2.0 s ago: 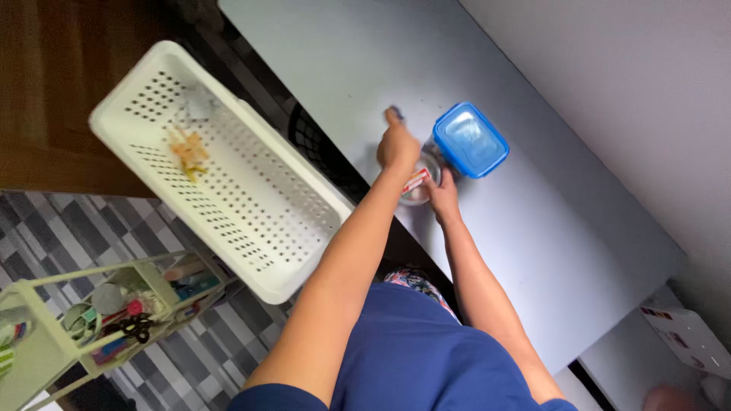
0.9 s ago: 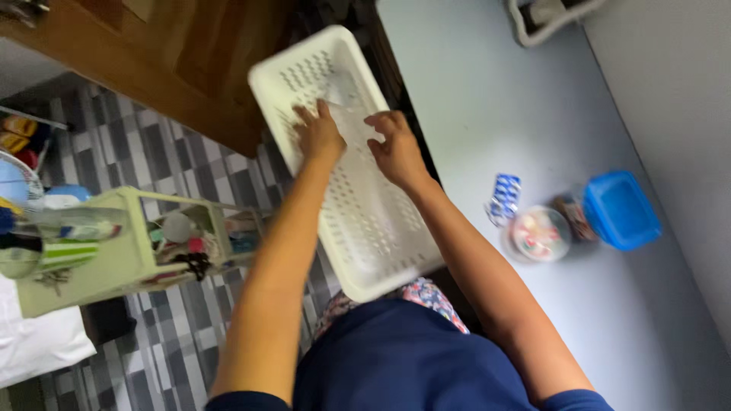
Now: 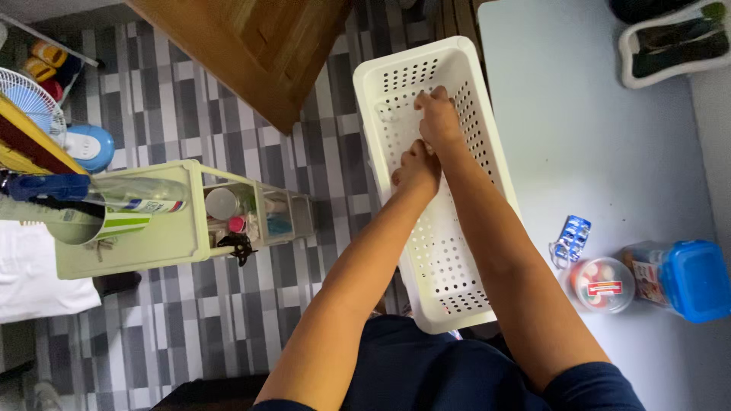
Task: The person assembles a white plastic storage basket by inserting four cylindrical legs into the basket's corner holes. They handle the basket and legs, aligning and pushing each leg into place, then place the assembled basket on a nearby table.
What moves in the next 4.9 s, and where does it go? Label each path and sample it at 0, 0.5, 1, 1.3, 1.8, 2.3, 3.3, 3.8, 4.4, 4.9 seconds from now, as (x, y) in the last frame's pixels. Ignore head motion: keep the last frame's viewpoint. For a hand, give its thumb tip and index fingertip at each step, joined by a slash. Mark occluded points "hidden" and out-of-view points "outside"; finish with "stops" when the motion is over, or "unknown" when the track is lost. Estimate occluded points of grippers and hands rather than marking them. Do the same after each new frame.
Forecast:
container with blue lid: (683, 280) (683, 280) (683, 280) (683, 280) (683, 280) (683, 280) (683, 280) (683, 280) (707, 278) (725, 382)
round clear tub with red label: (601, 285) (601, 285) (601, 285) (601, 285) (601, 285) (601, 285) (601, 285) (649, 335) outside outside
blue blister pack: (572, 237) (572, 237) (572, 237) (572, 237) (572, 237) (572, 237) (590, 224) (629, 287) (726, 368) (726, 368)
yellow clothespin: hidden (391, 186) (364, 204) (377, 198) (365, 193) (446, 210) (555, 352) stops
bunch of wooden clothespins: hidden (369, 127) (336, 161) (349, 156) (335, 161) (439, 177) outside stops
silver blister packs: hidden hidden (382, 132) (390, 155) (398, 180) (460, 168) (639, 370) outside stops
left hand: (428, 183)/(430, 152) (383, 168)/(384, 144) (359, 188)/(343, 174) (370, 185)/(357, 171) (358, 179)/(342, 166) (436, 190)/(429, 179) (563, 234)/(574, 224) (575, 299)/(588, 274) (678, 254)/(673, 218) (671, 330)/(671, 300)
right hand: (431, 118)/(418, 108) (418, 154)/(426, 132) (382, 148)/(380, 121) (385, 142)/(383, 139) (390, 170)/(386, 139) (440, 164)/(445, 157) (623, 328)/(638, 328) (650, 308)/(672, 312) (684, 367)/(709, 371) (685, 389)/(724, 406)

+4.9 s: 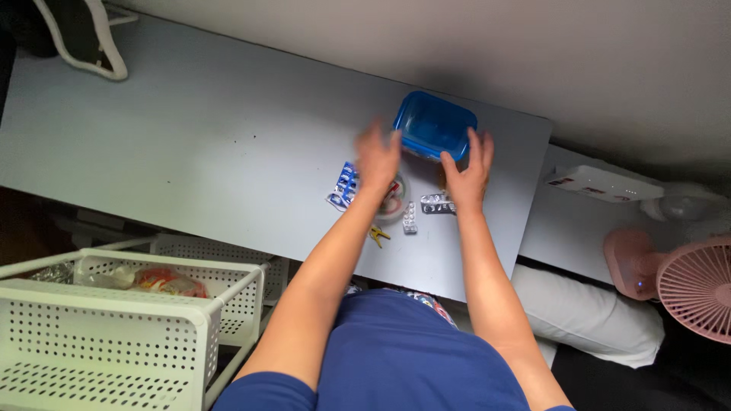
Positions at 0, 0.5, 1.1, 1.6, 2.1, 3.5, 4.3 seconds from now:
white perforated plastic basket: (91, 354) (91, 354) (95, 374) (78, 389) (125, 319) (117, 367) (142, 380)
white plastic basket rack: (183, 291) (183, 291) hidden hidden (186, 403) hidden hidden
container with blue lid: (435, 127) (435, 147) stops
round clear tub with red label: (392, 198) (404, 217) (407, 230) stops
blue blister pack: (345, 184) (372, 205) (375, 212) stops
small grey loop band: (336, 202) (354, 235) (347, 248) stops
white cylindrical leg: (234, 289) (234, 289) (225, 327) (220, 348) hidden hidden hidden
left hand: (396, 134)/(374, 117) (397, 202)/(374, 184) (233, 337)/(214, 335) (210, 378)/(195, 373) (193, 407)/(177, 400) (191, 389)/(190, 385) outside
right hand: (443, 154)/(466, 130) (411, 185)/(422, 167) (252, 312)/(243, 296) (246, 320)/(245, 313) (234, 300)/(220, 284) (184, 286)/(166, 276) (205, 403)/(174, 410)

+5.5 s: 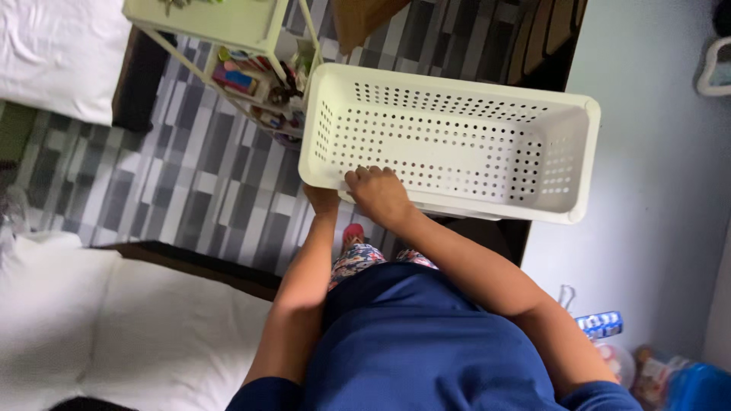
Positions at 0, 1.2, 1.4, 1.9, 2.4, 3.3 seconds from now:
white perforated plastic basket: (450, 143) (459, 127) (459, 115) (455, 127) (459, 140) (468, 144)
white plastic basket rack: (457, 216) (432, 198) (432, 191) (446, 193) (400, 195) (343, 198)
left hand: (333, 167)/(326, 158) (358, 190)/(360, 179) (357, 193)/(359, 185) (336, 157)/(335, 130) (360, 118)/(362, 110) (366, 154)/(367, 150)
right hand: (363, 190)/(356, 180) (376, 181)/(371, 175) (377, 178)/(370, 171) (379, 187)/(371, 178) (375, 115)/(361, 80) (348, 134)/(349, 118)

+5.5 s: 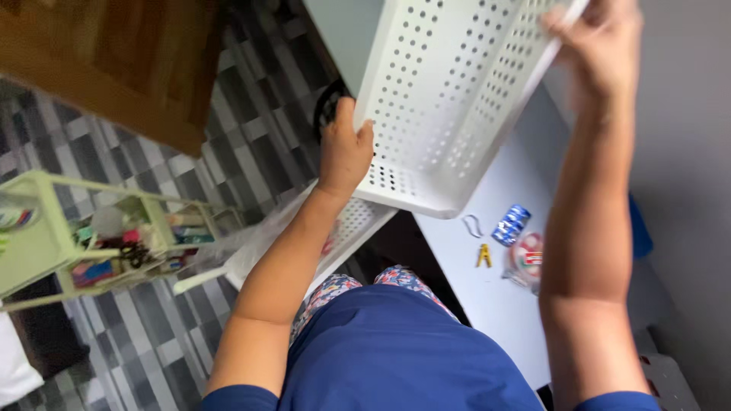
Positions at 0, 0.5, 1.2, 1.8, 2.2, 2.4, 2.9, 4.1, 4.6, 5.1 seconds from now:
white perforated plastic basket: (457, 86) (489, 98) (520, 96) stops
red snack bag: hidden (302, 233) (302, 233) (300, 231) (369, 224) (407, 231) (474, 248) (628, 295) (656, 308) (656, 308)
clear plastic bag: hidden (256, 246) (256, 246) (251, 239) (396, 108) (445, 128) hidden hidden hidden hidden
left hand: (367, 119)/(357, 104) (473, 166)/(467, 158) (356, 176)/(342, 152) (321, 247)/(321, 233) (350, 237)/(305, 161) (377, 251)/(378, 196) (448, 242)/(470, 215) (582, 269)/(637, 267) (540, 240)/(577, 226) (352, 264)/(342, 236)
right hand: (554, 17)/outside (555, 132)/(584, 102) (415, 177)/(418, 167) (331, 251)/(316, 219) (423, 186)/(418, 191) (465, 178)/(464, 177) (504, 209)/(468, 202) (636, 324)/(648, 327) (601, 253)/(619, 248) (394, 192)/(402, 190)

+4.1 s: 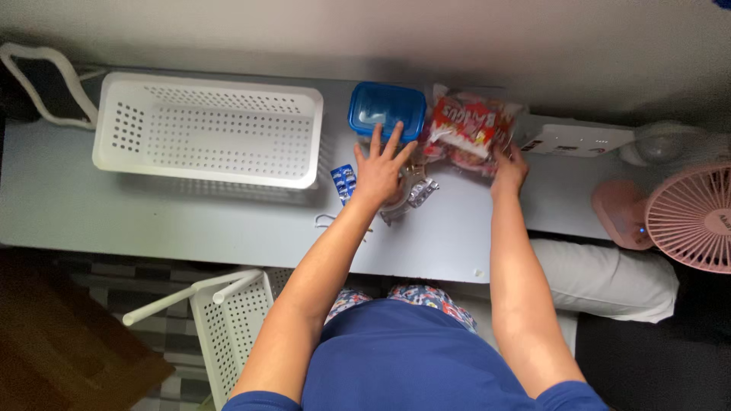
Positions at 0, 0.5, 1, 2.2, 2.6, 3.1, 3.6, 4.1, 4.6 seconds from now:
white perforated plastic basket: (209, 130) (209, 130) (209, 130) (209, 130) (209, 130) (209, 130) (222, 178) (237, 180) (237, 180)
white plastic basket rack: (234, 337) (234, 337) (234, 337) (269, 393) (269, 388) (244, 389) (247, 370) (241, 380) (272, 329)
white cylindrical leg: (235, 287) (235, 287) (262, 295) (191, 331) (91, 328) (189, 244) (250, 191) stops
white cylindrical leg: (160, 305) (160, 305) (160, 305) (198, 307) (117, 301) (201, 222) (255, 171) stops
left hand: (401, 183)/(415, 144) (342, 219)/(338, 191) (316, 355)/(290, 348) (319, 360)/(319, 349) (319, 360)/(314, 346) (301, 310)/(266, 304) (302, 317)/(275, 311) (312, 405)/(309, 410) outside
right hand: (495, 144)/(505, 132) (378, 176)/(376, 165) (254, 303)/(260, 292) (199, 338)/(193, 329) (92, 316)/(111, 311) (242, 187)/(228, 148) (248, 222)/(233, 210) (249, 342)/(218, 342) (324, 393)/(311, 397)

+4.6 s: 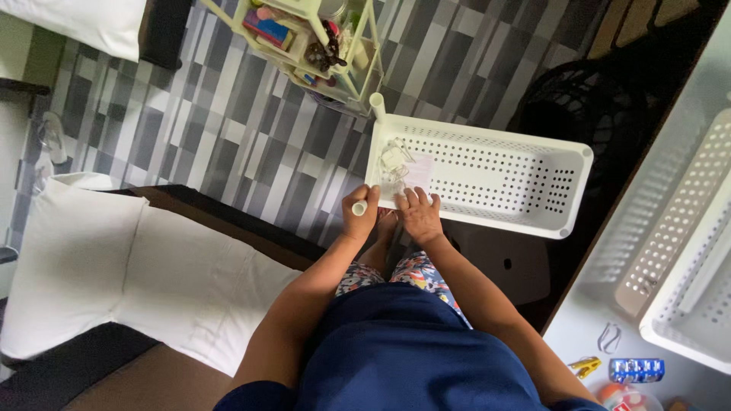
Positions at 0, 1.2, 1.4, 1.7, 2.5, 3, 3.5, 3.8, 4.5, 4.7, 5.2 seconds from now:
white plastic basket rack: (480, 177) (465, 183) (457, 168) stops
white cylindrical leg: (361, 207) (367, 86) (431, 116) (599, 168) hidden hidden hidden hidden (677, 264) stops
white cylindrical leg: (378, 107) (384, 84) (438, 119) (606, 170) hidden hidden hidden hidden (692, 272) stops
white charger with cable: (394, 160) (394, 160) (394, 160) (394, 160) (385, 152) (381, 148) (401, 151) (467, 161) outside outside outside
pale pink paper slip: (419, 172) (419, 172) (419, 172) (419, 172) (419, 172) (409, 166) (421, 149) (509, 172) outside outside outside
left hand: (377, 187)/(370, 201) (395, 92)/(392, 83) (454, 120)/(452, 110) (573, 190)/(575, 149) (400, 167)/(383, 131) (393, 176)/(394, 142) (407, 164)/(404, 137) (464, 170)/(472, 148) outside outside outside
right hand: (400, 213)/(397, 197) (395, 214)/(390, 198) (438, 189)/(449, 163) (550, 208)/(587, 190) (456, 177)/(461, 161) (409, 175)/(419, 172) (423, 164)/(438, 150) (499, 186)/(527, 178) outside outside outside

